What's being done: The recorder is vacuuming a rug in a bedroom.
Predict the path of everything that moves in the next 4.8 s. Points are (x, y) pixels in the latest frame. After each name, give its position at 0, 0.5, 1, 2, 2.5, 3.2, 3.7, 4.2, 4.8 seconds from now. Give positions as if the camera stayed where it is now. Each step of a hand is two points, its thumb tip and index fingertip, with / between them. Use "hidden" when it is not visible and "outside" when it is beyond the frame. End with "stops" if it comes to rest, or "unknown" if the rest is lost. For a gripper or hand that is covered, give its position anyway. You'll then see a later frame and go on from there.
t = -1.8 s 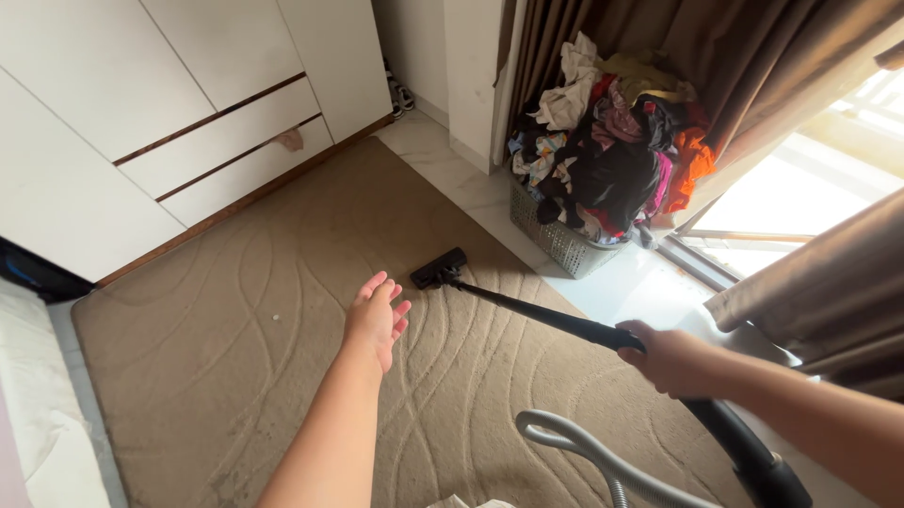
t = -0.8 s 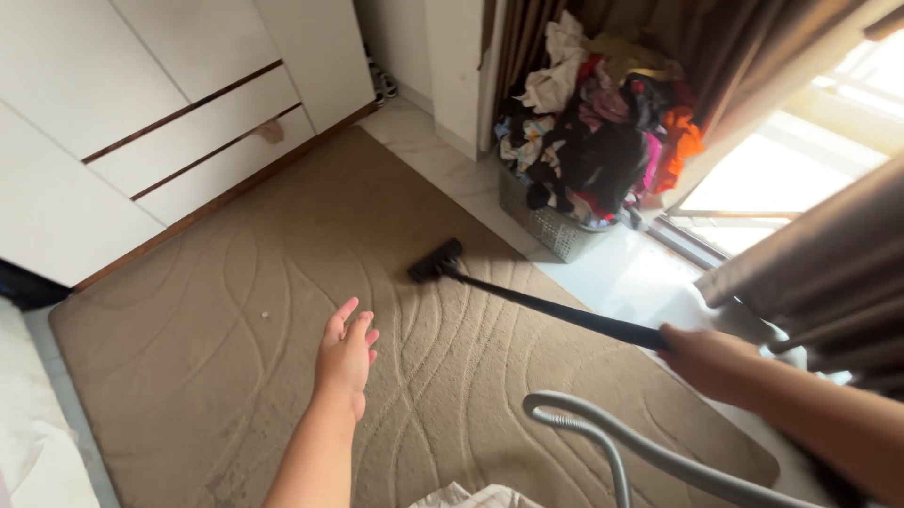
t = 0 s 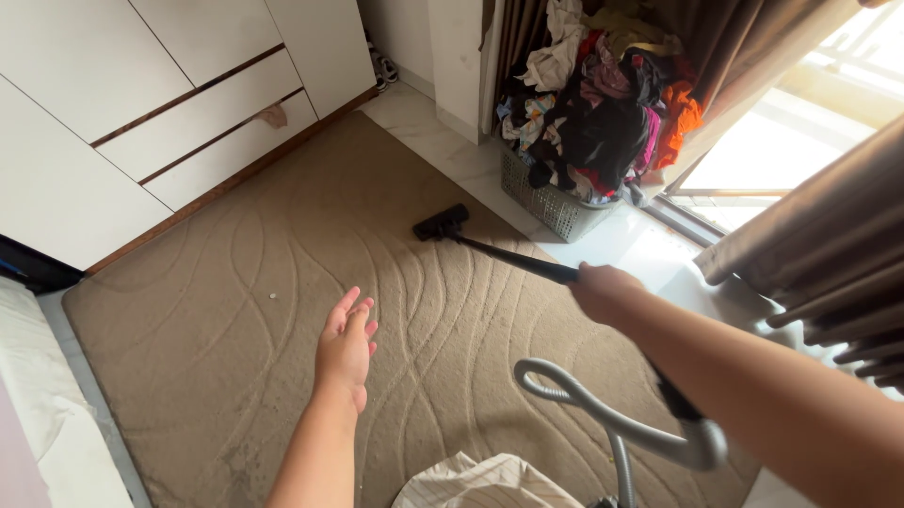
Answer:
vacuum cleaner with black wand and grey hose: (530, 264) (501, 241) (605, 340) (547, 91) (638, 358) (544, 294) (659, 390) (573, 327) (688, 472)
left hand: (361, 309)/(359, 290) (362, 269)/(357, 255) (349, 272)/(345, 251) (318, 144)/(311, 123) (401, 301)/(392, 282) (418, 302)/(408, 282) (452, 309)/(442, 290) (471, 314)/(461, 292) (441, 375)/(436, 343)
right hand: (571, 281)/(586, 283) (532, 261)/(527, 243) (714, 406)/(698, 376) (578, 130)/(577, 108) (765, 422)/(739, 387) (593, 331)/(585, 307) (804, 483)/(776, 436) (633, 378)/(618, 351) outside

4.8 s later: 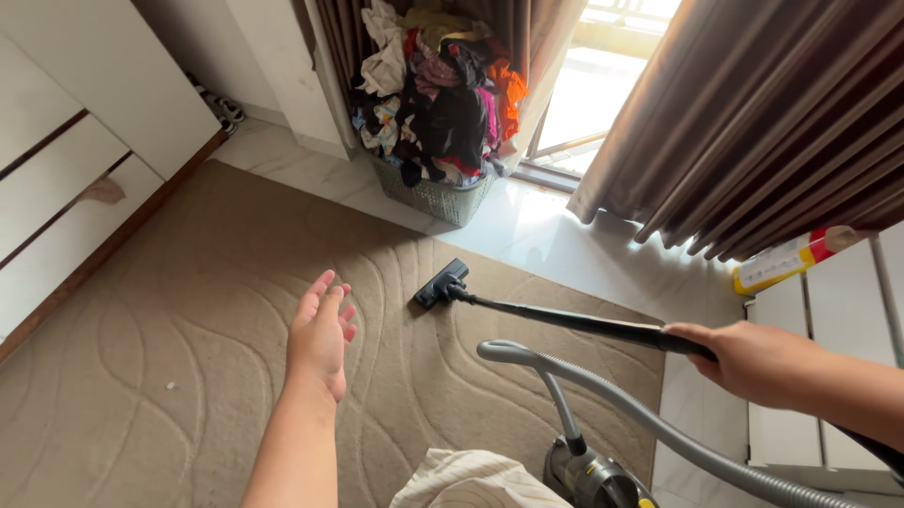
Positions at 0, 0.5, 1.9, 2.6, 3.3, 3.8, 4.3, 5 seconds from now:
vacuum cleaner with black wand and grey hose: (572, 322) (522, 315) (510, 394) (439, 311) (487, 367) (323, 296) (431, 332) (356, 331)
left hand: (336, 290)/(331, 272) (317, 302)/(315, 282) (318, 398)/(310, 371) (304, 394)/(294, 370) (305, 411)/(294, 391) (204, 455)/(194, 435) (247, 400)/(236, 382) (237, 452)/(225, 431)
right hand: (698, 361)/(668, 329) (592, 334)/(577, 314) (613, 461)/(577, 416) (504, 366)/(473, 327) (619, 412)/(561, 379) (380, 315)/(354, 282) (514, 357)/(505, 329) (407, 350)/(408, 338)

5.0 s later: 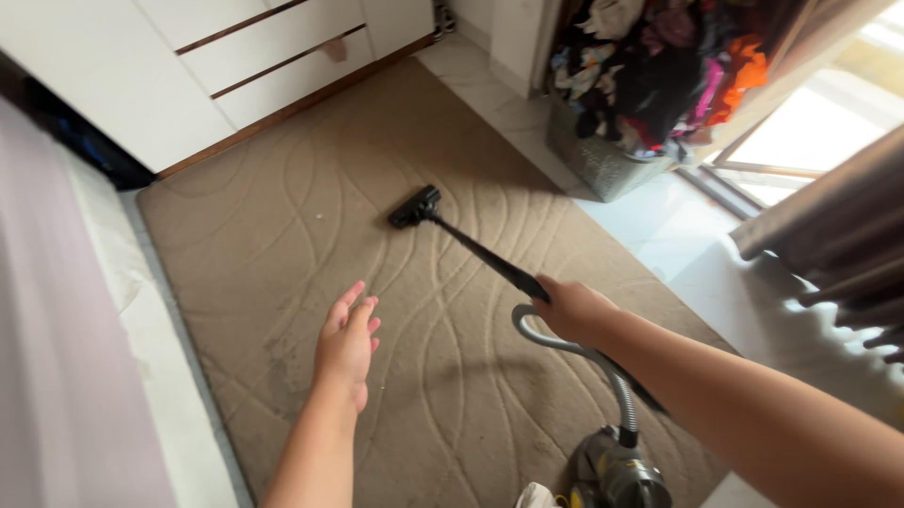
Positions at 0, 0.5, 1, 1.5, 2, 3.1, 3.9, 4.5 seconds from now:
vacuum cleaner with black wand and grey hose: (494, 262) (471, 274) (504, 316) (347, 262) (468, 347) (430, 349) (372, 368) (318, 386)
left hand: (371, 303)/(362, 284) (334, 314)/(331, 296) (341, 306)/(339, 287) (204, 363)/(208, 341) (264, 332)/(267, 312) (315, 369)/(316, 347) (182, 447)/(186, 422) outside/(120, 506)
right hand: (534, 302)/(535, 294) (512, 317)/(511, 305) (579, 384)/(578, 355) (373, 290)/(381, 287) (541, 418)/(542, 384) (477, 406)/(473, 383) (438, 407)/(431, 376) (376, 423)/(374, 393)

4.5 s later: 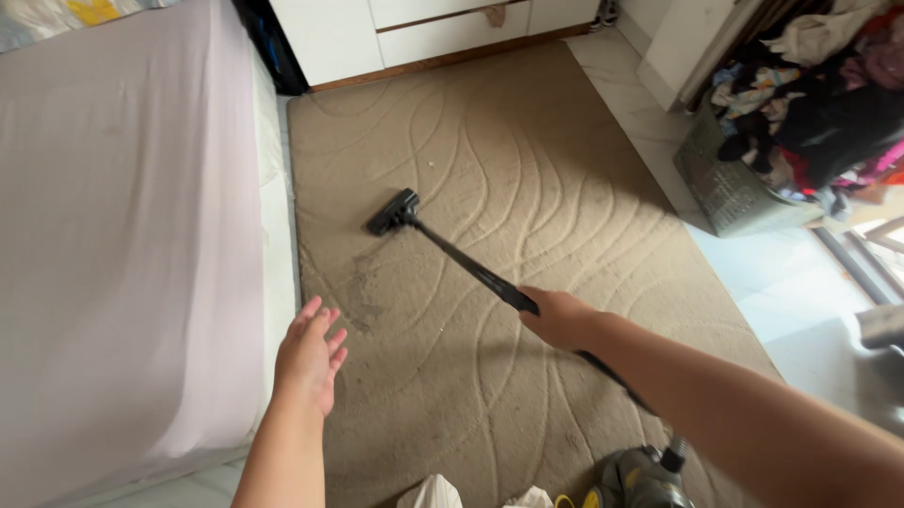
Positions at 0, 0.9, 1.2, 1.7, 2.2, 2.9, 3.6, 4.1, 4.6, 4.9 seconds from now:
vacuum cleaner with black wand and grey hose: (476, 270) (441, 273) (398, 278) (500, 383) (463, 363) (351, 336) (402, 405) (392, 395) (569, 426) (482, 417)
left hand: (323, 314)/(318, 301) (277, 361)/(274, 344) (225, 423)/(226, 398) (237, 404)/(238, 376) (251, 383)/(252, 361) (159, 506)/(160, 472) (224, 483)/(223, 455) outside (273, 454)/(271, 425) (269, 444)/(267, 417)
right hand: (521, 315)/(518, 294) (495, 314)/(492, 294) (435, 316)/(437, 306) (606, 458)/(584, 408) (537, 425)/(533, 387) (403, 395)/(403, 356) (485, 467)/(472, 415) (475, 439)/(468, 395) outside/(710, 468) (575, 495)/(573, 452)

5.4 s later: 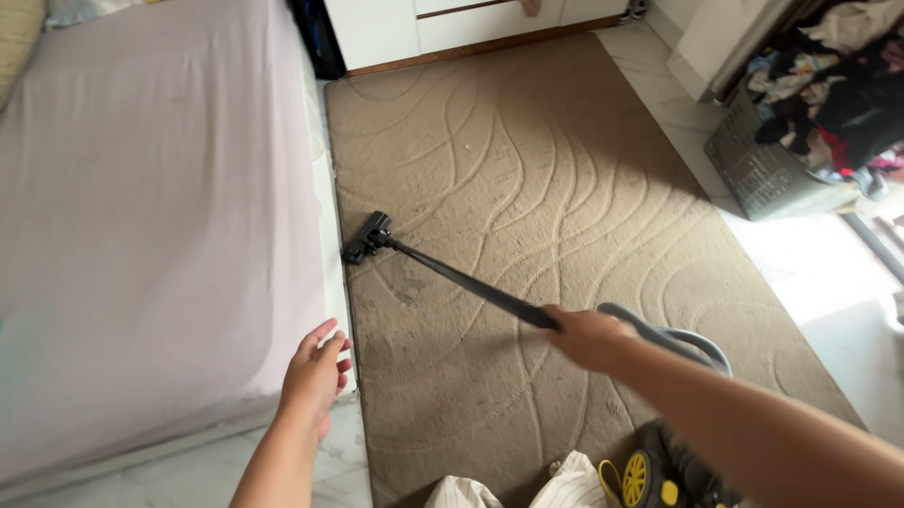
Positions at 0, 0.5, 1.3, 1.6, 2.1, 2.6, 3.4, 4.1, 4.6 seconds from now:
vacuum cleaner with black wand and grey hose: (480, 289) (661, 377) (577, 299) (554, 279) (661, 349) (516, 260) (435, 120) (456, 106) (578, 304)
left hand: (340, 338)/(337, 323) (443, 253)/(442, 243) (487, 274)/(477, 260) (457, 298)/(446, 282) (446, 280)/(439, 264) (355, 215)/(358, 205) (332, 128)/(331, 125) (376, 98)/(377, 97) (436, 111)/(443, 111)
right hand: (541, 336)/(545, 314) (837, 505)/(820, 467) (622, 355)/(621, 352) (590, 326)/(585, 297) (811, 441)/(791, 398) (563, 313)/(567, 296) (462, 147)/(470, 143) (494, 126)/(500, 126) (668, 401)/(684, 384)

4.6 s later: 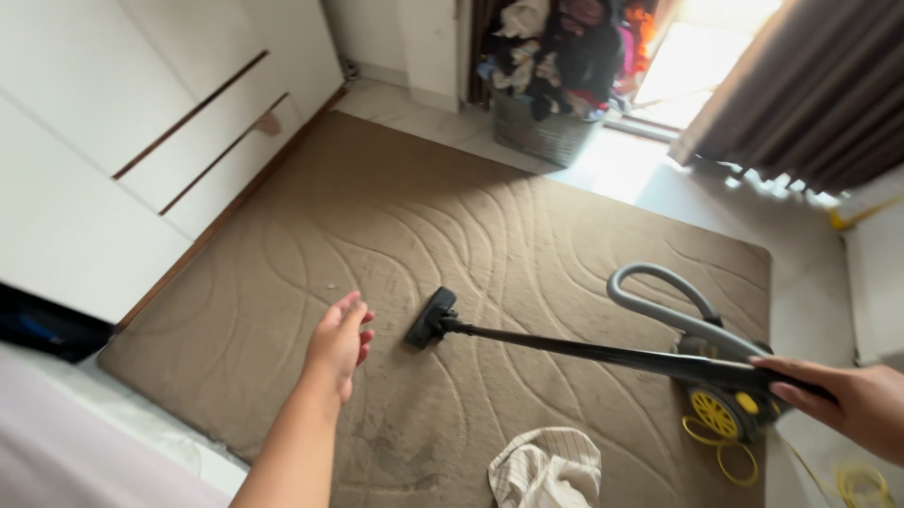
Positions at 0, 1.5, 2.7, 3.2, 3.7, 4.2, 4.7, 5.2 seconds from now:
vacuum cleaner with black wand and grey hose: (614, 356) (639, 330) (514, 170) (512, 159) (593, 287) (514, 186) (568, 234) (581, 266)
left hand: (362, 307)/(359, 294) (476, 296)/(465, 291) (450, 185)/(445, 187) (445, 157)/(443, 159) (428, 151)/(430, 153) (420, 148)/(422, 150) (450, 154)/(452, 156) (505, 181)/(506, 183)
right hand: (775, 392)/(758, 362) (781, 392)/(786, 366) (535, 193)/(547, 188) (553, 199)/(546, 185) (672, 392)/(672, 359) (526, 235)/(532, 220) (611, 291)/(622, 277) (611, 332)/(627, 318)

